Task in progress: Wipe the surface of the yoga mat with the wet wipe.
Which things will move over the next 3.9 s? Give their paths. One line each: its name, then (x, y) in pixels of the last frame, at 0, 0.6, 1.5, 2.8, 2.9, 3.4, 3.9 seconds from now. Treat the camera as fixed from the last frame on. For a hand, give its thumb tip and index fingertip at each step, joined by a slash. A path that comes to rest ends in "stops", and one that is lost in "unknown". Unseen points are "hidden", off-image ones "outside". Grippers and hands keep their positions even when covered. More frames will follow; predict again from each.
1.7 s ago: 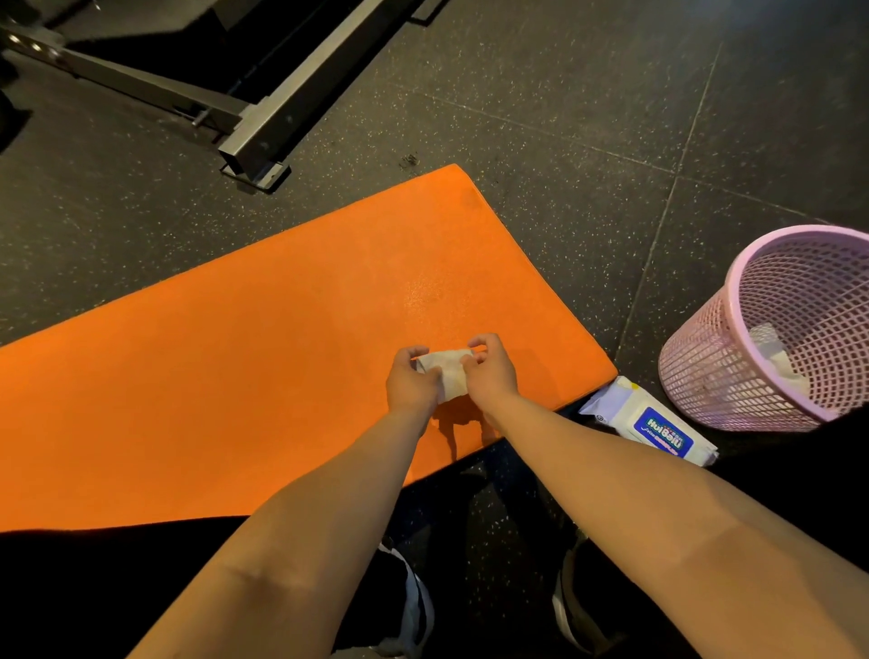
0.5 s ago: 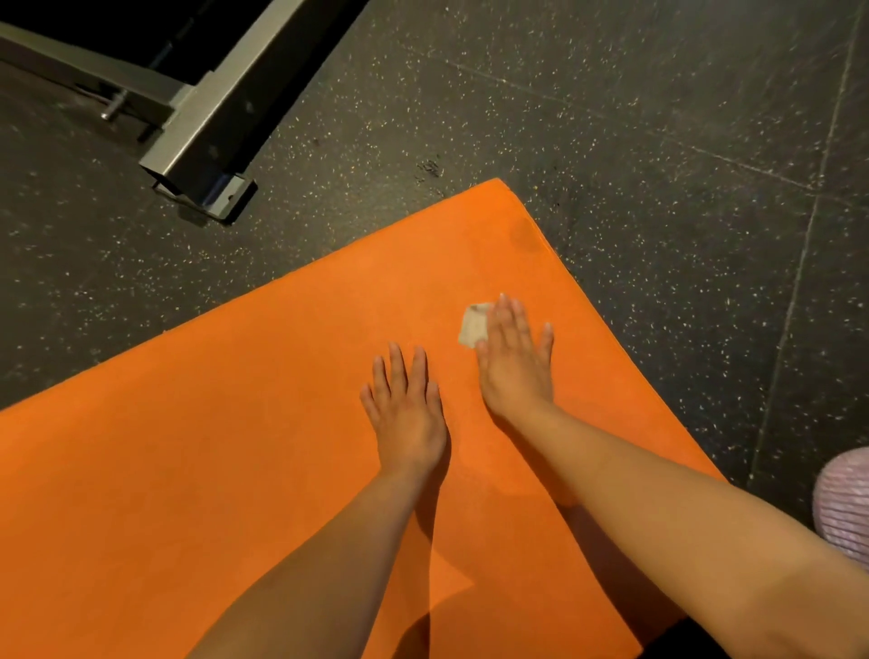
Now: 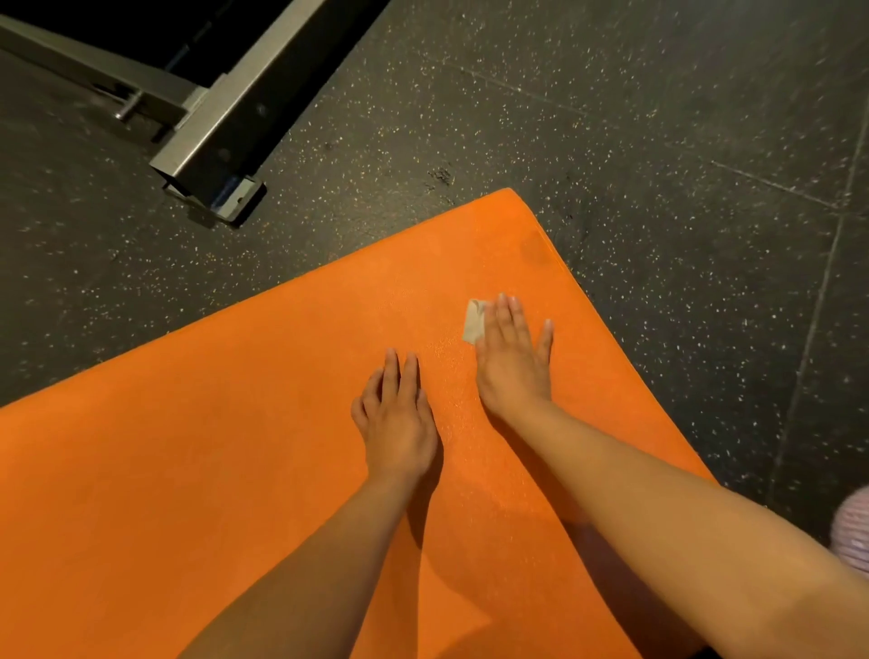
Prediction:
white wet wipe: (475, 321) hidden hidden (413, 263) (419, 282) (451, 392) hidden
left hand: (417, 391)/(406, 355) (413, 359)/(391, 326) (403, 308)/(382, 278) (402, 302)/(391, 269) (403, 312)/(393, 285) (429, 441)/(416, 409) (488, 651)/(470, 593)
right hand: (491, 338)/(500, 298) (453, 337)/(452, 288) (431, 286)/(434, 246) (403, 295)/(395, 261) (407, 304)/(400, 272) (433, 426)/(426, 383) (495, 632)/(484, 564)

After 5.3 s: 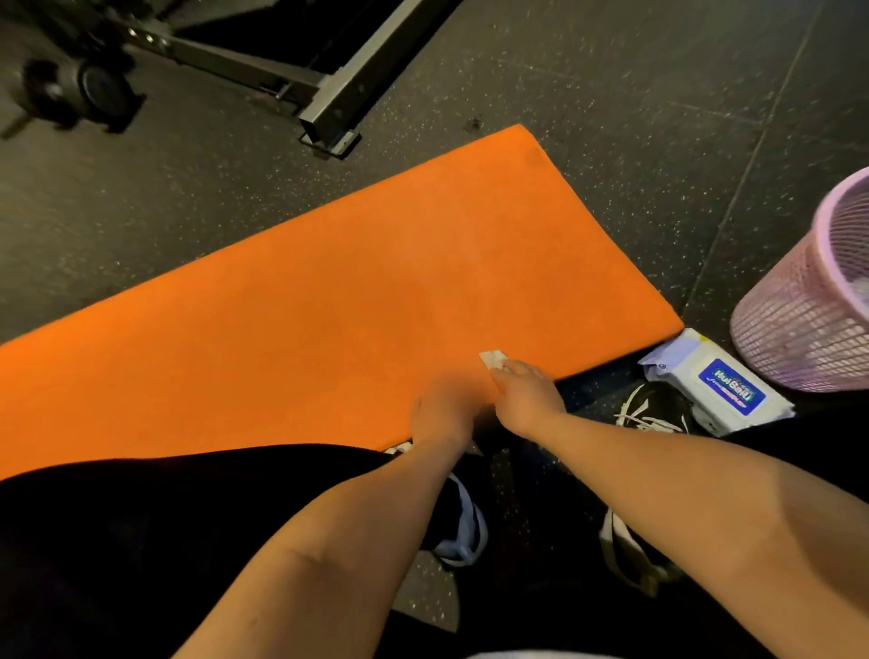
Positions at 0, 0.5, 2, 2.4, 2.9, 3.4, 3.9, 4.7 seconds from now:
white wet wipe: (493, 360) (493, 350) (496, 365) (496, 365) (493, 367) (491, 367) (484, 342) (555, 341)
orange yoga mat: (299, 326) (291, 331) (356, 313) (361, 310) (356, 307) (363, 321) (371, 298) (371, 298)
left hand: (473, 405)/(467, 389) (468, 383)/(465, 385) (491, 382)/(487, 362) (491, 382)/(486, 363) (491, 385)/(484, 366) (481, 377)/(478, 359) (483, 369)/(474, 349) (493, 375)/(483, 354)
right hand: (502, 391)/(494, 367) (505, 366)/(499, 353) (513, 392)/(496, 360) (506, 391)/(496, 363) (502, 397)/(494, 366) (508, 400)/(488, 367) (492, 367)/(484, 344) (551, 370)/(557, 343)

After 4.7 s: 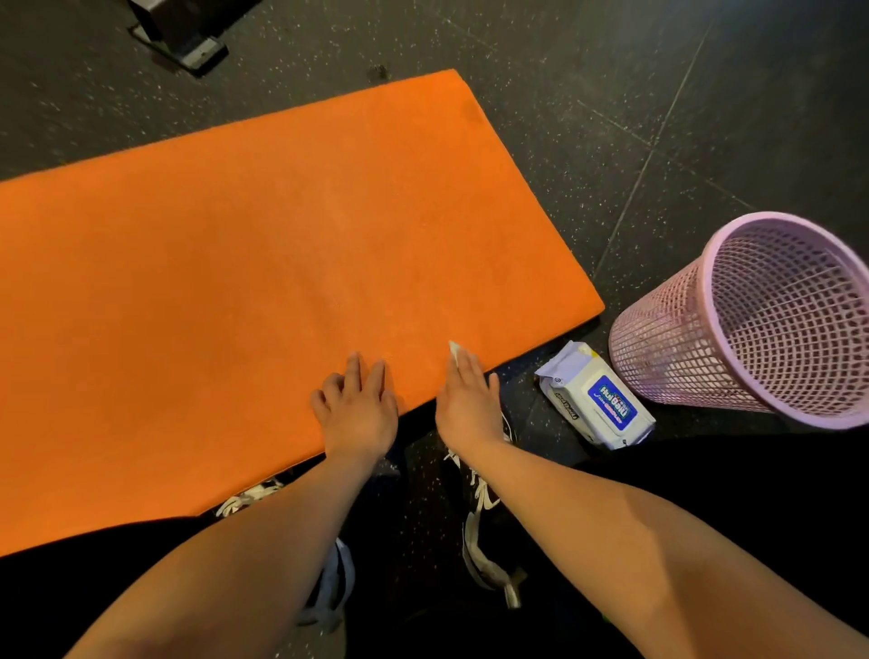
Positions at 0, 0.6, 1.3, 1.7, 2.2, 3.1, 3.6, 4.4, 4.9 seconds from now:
white wet wipe: (455, 351) (387, 355) (424, 307) (401, 352) (433, 357) (404, 384) (424, 341) (406, 293) (401, 298)
orange yoga mat: (244, 306) (244, 306) (244, 306) (244, 306) (205, 323) (200, 334) (213, 313) (230, 313) (230, 313)
left hand: (386, 388)/(376, 360) (376, 376)/(376, 355) (374, 378)/(361, 350) (391, 400)/(378, 363) (393, 406)/(389, 396) (396, 412)/(401, 403) (375, 390)/(380, 365) (364, 333)/(360, 308) (367, 333)/(361, 308)
right hand: (450, 383)/(456, 351) (396, 386)/(391, 354) (426, 338)/(423, 307) (411, 382)/(404, 352) (432, 395)/(431, 357) (413, 407)/(406, 376) (433, 382)/(426, 335) (415, 330)/(408, 289) (398, 331)/(401, 295)

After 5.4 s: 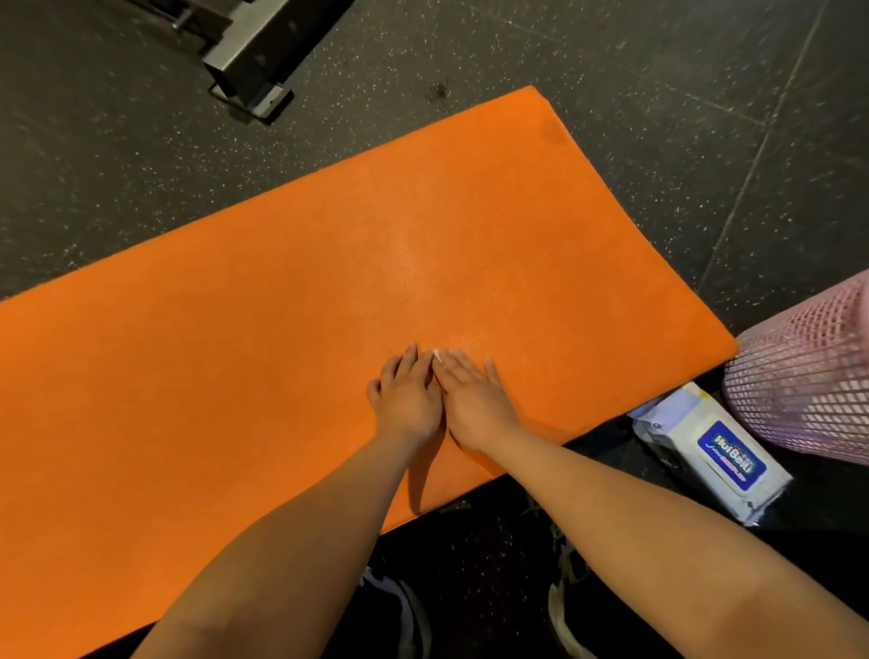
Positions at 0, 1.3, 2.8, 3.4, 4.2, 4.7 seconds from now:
white wet wipe: (439, 356) (462, 315) (453, 266) (403, 290) (423, 253) (413, 260)
left hand: (433, 376)/(429, 349) (426, 372)/(420, 339) (407, 329)/(395, 305) (406, 326)/(396, 303) (404, 298)/(392, 273) (404, 296)/(392, 271)
right hand: (443, 387)/(436, 351) (456, 354)/(461, 313) (457, 308)/(451, 263) (414, 322)/(403, 284) (427, 289)/(422, 247) (423, 295)/(412, 256)

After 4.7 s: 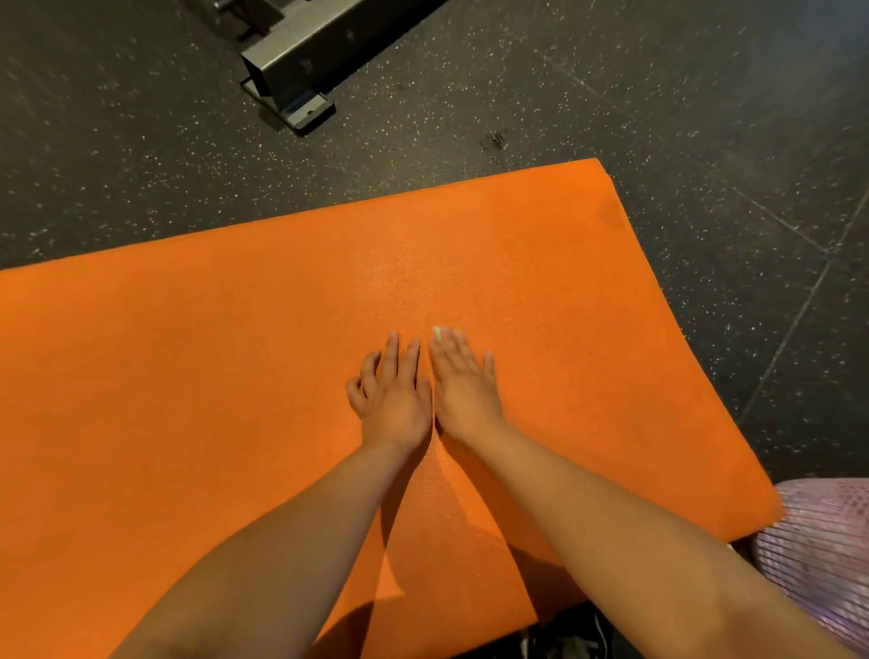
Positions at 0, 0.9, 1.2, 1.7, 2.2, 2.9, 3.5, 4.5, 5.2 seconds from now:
white wet wipe: (439, 333) (461, 308) (471, 288) (484, 286) (486, 274) (417, 284) (432, 272) (426, 261) (478, 200)
left hand: (420, 373)/(412, 339) (417, 362)/(405, 326) (413, 345)/(401, 308) (414, 345)/(402, 310) (406, 323)/(399, 291) (401, 318)/(398, 289) (409, 292)/(401, 261) (416, 282)/(411, 252) (420, 247)/(407, 218)
right hand: (442, 374)/(438, 327) (457, 351)/(460, 303) (479, 335)/(474, 282) (492, 332)/(490, 278) (484, 311)/(493, 267) (436, 324)/(419, 276) (457, 287)/(445, 243) (426, 295)/(419, 267) (471, 234)/(481, 203)

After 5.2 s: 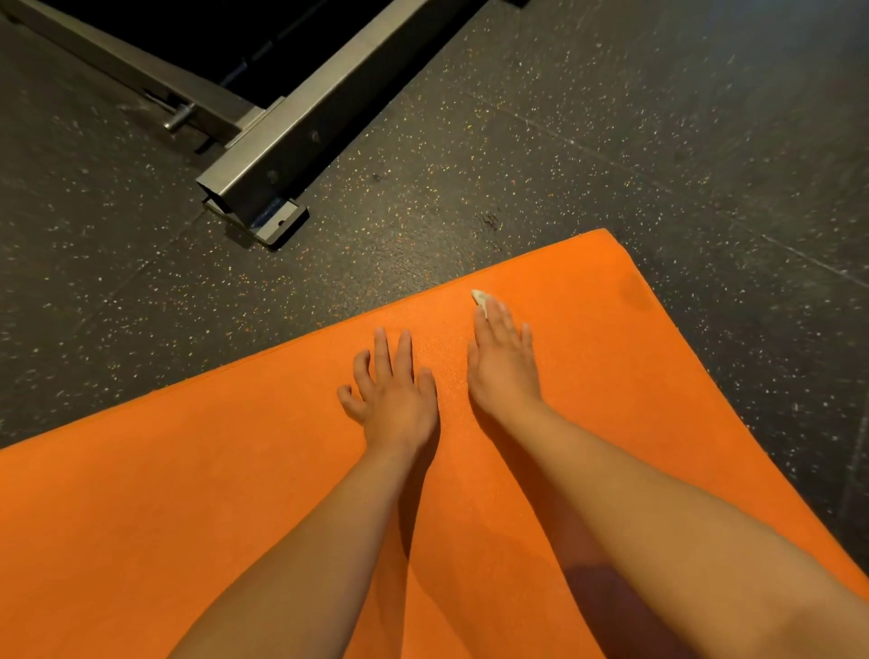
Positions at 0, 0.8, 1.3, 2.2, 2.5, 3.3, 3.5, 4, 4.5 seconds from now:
white wet wipe: (481, 302) (419, 294) (388, 335) (479, 632) outside outside outside outside outside
orange yoga mat: (333, 523) (333, 523) (333, 523) (333, 523) (333, 523) (231, 585) (217, 601) (266, 595) (273, 610)
left hand: (422, 368)/(403, 333) (419, 370)/(402, 330) (400, 392)/(375, 354) outside outside outside outside outside outside
right hand: (478, 342)/(484, 303) (432, 326)/(422, 294) (406, 371)/(386, 338) outside/(470, 630) outside outside outside outside outside

